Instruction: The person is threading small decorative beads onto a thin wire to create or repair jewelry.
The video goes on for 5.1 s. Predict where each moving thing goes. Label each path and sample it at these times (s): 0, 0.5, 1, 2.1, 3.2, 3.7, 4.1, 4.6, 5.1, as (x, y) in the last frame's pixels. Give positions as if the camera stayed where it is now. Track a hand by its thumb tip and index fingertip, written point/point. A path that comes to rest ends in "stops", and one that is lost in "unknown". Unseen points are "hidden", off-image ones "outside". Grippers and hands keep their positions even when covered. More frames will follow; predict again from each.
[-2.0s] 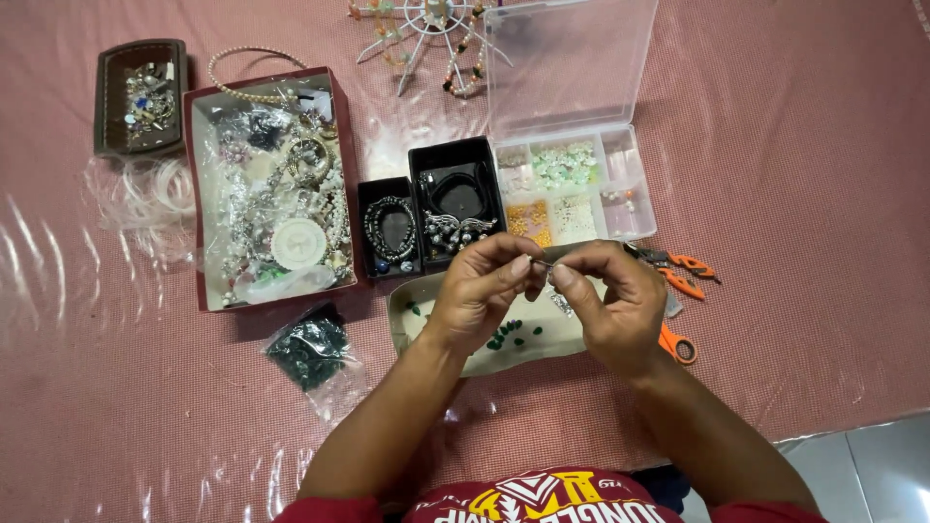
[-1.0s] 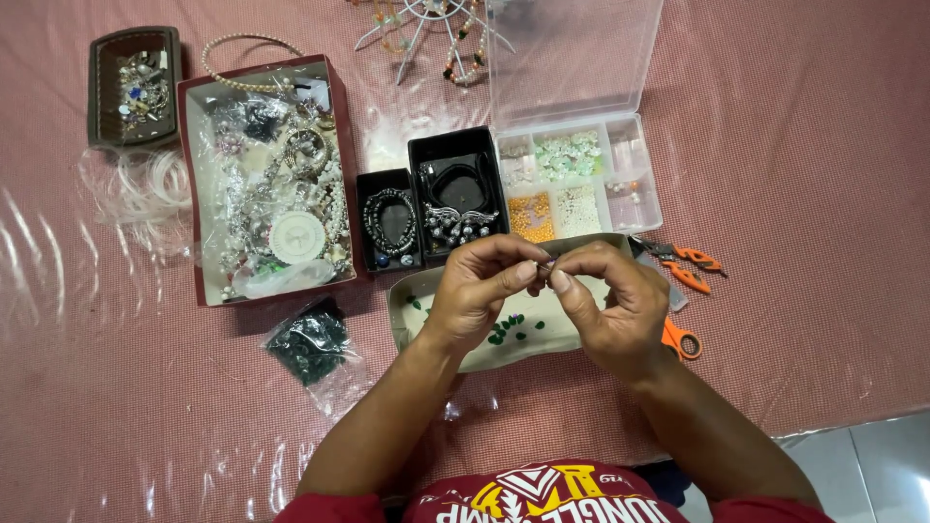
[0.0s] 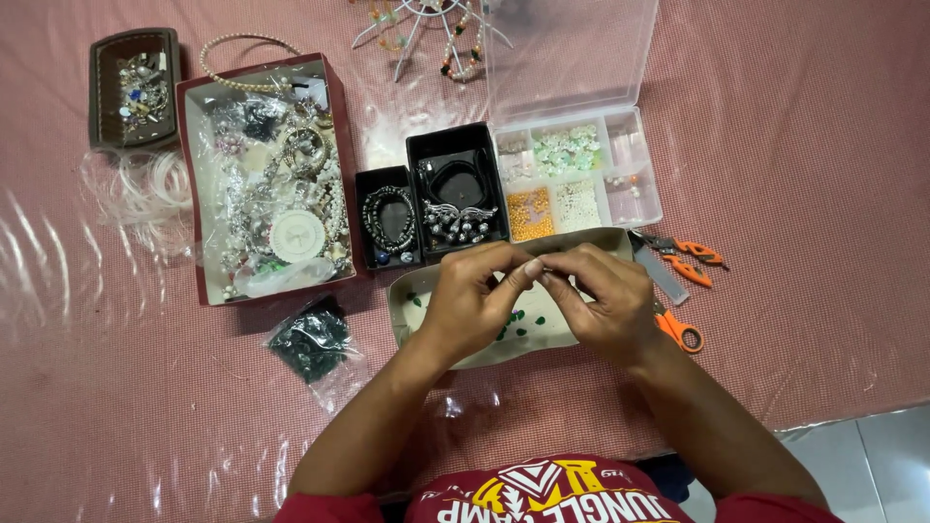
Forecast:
thin beading wire: (542, 267) (542, 262) (542, 270) (572, 261) (593, 253) (547, 258) stops
small white bead: hidden hidden hidden hidden (563, 199) (526, 239) stops
left hand: (539, 259)/(543, 273) (527, 253)/(535, 263) (533, 275)/(539, 273) (555, 237)/(562, 228) (557, 199)/(562, 199) (521, 240)/(531, 238) (523, 240)/(536, 239) stops
right hand: (542, 266)/(533, 258) (550, 265)/(548, 262) (546, 270)/(538, 277) (575, 265)/(575, 262) (601, 248)/(600, 247) (556, 260)/(556, 261) (551, 256)/(551, 258) stops

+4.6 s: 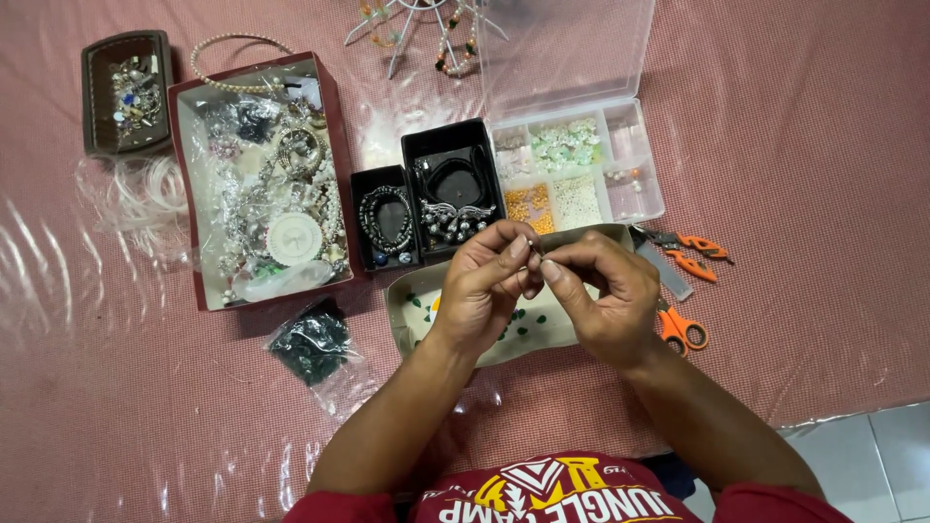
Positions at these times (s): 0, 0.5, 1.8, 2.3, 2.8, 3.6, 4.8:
thin beading wire: (541, 254) (539, 254) (542, 255) (560, 248) (613, 241) (610, 241) (535, 258)
left hand: (523, 239)/(534, 238) (526, 241)/(537, 240) (538, 244)/(540, 242) (553, 243)/(559, 234) (568, 208)/(577, 198) (564, 195)/(570, 197) (515, 239)/(529, 235)
right hand: (542, 259)/(541, 261) (545, 255)/(543, 259) (541, 258)/(543, 250) (557, 262)/(555, 242) (624, 241)/(619, 238) (619, 243)/(618, 242) (539, 259)/(537, 266)

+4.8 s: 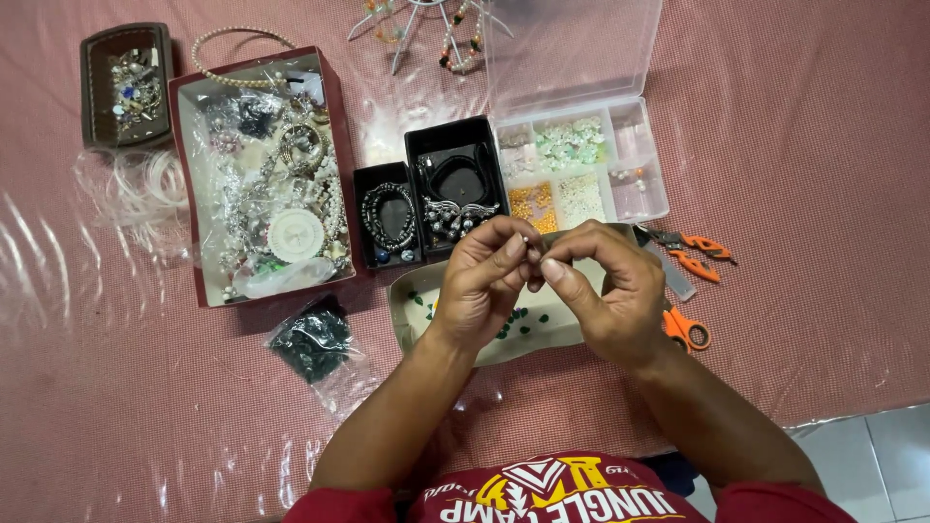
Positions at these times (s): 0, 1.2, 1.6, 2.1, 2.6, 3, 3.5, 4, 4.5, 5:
thin beading wire: (541, 259) (538, 258) (539, 260) (537, 255) (545, 246) (550, 249) (593, 240) (629, 227) (619, 232) (615, 227)
left hand: (520, 239)/(534, 235) (524, 245)/(535, 239) (524, 244)/(534, 238) (527, 247)/(536, 242) (539, 246)/(543, 234) (546, 235)/(551, 235) (593, 227)/(597, 218) (574, 203)/(580, 196) (568, 192)/(575, 197) (581, 184)/(577, 183)
right hand: (545, 260)/(543, 266) (540, 259)/(538, 265) (541, 262)/(539, 266) (540, 256)/(538, 263) (544, 247)/(545, 248) (548, 250)/(549, 249) (588, 248)/(586, 238) (636, 226)/(637, 226) (626, 232)/(625, 234) (622, 227)/(620, 231)

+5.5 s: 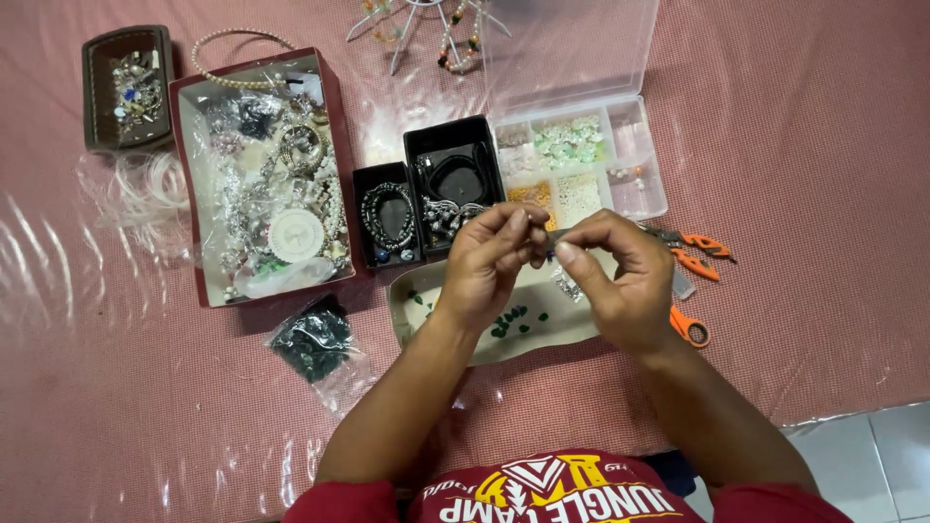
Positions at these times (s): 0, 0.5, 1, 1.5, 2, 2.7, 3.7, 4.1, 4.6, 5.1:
thin beading wire: (554, 243) (542, 248) (539, 247) (538, 246) (539, 238) (555, 242) (637, 217) (648, 214) (639, 215) (627, 216)
left hand: (519, 215)/(539, 213) (515, 225)/(537, 229) (514, 223)/(536, 228) (518, 224)/(538, 224) (526, 226)/(548, 222) (550, 228)/(558, 232) (586, 206)/(592, 200) (570, 195)/(575, 198) stops
right hand: (561, 243)/(558, 247) (546, 247)/(549, 256) (544, 247)/(545, 261) (545, 246)/(543, 257) (545, 238)/(541, 247) (553, 243)/(551, 242) (653, 221)/(648, 219) (663, 217)/(655, 213) (649, 215)/(643, 213) (635, 216)/(630, 217)

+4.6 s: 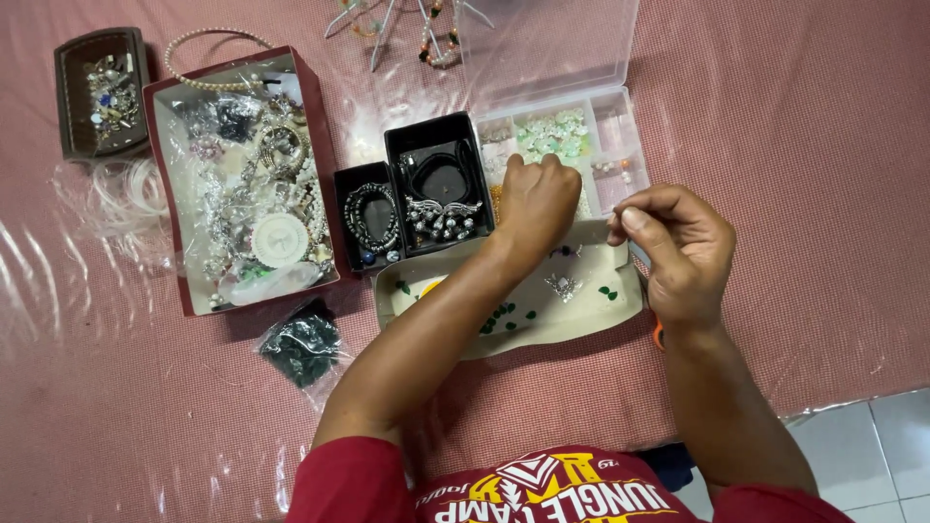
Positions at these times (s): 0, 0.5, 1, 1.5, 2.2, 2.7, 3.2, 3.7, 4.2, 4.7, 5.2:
thin beading wire: (618, 212) (606, 213) (601, 196) (596, 195) (593, 198) (545, 231) (503, 255) (507, 254) (505, 253) (502, 249) (504, 243)
small white bead: hidden hidden hidden hidden hidden (516, 218) (494, 235) (499, 242) stops
left hand: (554, 188)/(559, 193) (557, 188)/(563, 193) (560, 191)/(566, 200) (562, 190)/(567, 202) (564, 190)/(570, 199) (505, 211)/(522, 208) (485, 234)/(501, 226) (492, 243)/(503, 233) (488, 244)/(500, 234) (492, 243)/(503, 233) (498, 239)/(502, 231)
right hand: (627, 213)/(623, 210) (614, 214)/(610, 214) (610, 197)/(608, 197) (603, 194)/(600, 194) (600, 199)/(598, 197) (556, 230)/(556, 234) (510, 255)/(510, 265) (512, 259)/(517, 268) (513, 256)/(516, 268) (505, 254)/(508, 264) (509, 250)/(511, 252)

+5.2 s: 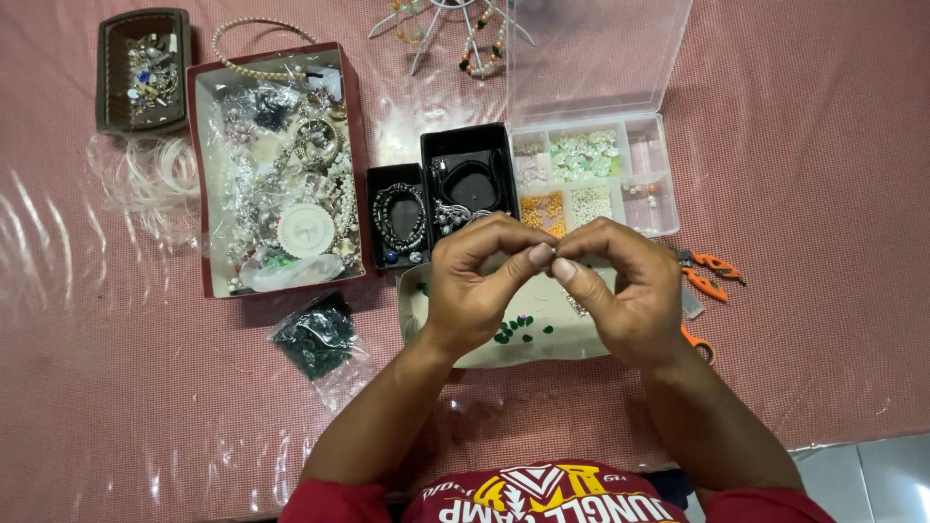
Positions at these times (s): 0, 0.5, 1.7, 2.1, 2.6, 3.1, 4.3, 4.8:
thin beading wire: (555, 253) (590, 247) (602, 239) (602, 199) (561, 256) (546, 270) (545, 260) (560, 255)
left hand: (551, 248)/(555, 240) (594, 247)/(600, 241) (593, 210)/(597, 210) (567, 194)/(569, 193) (531, 252)/(540, 242) (526, 258)/(541, 252) (537, 263)/(549, 248) (554, 246)/(565, 243)
right hand: (559, 260)/(558, 262) (589, 256)/(587, 257) (608, 240)/(605, 244) (606, 197)/(606, 203) (568, 255)/(567, 264) (556, 271)/(553, 280) (548, 258)/(547, 267) (563, 258)/(559, 255)

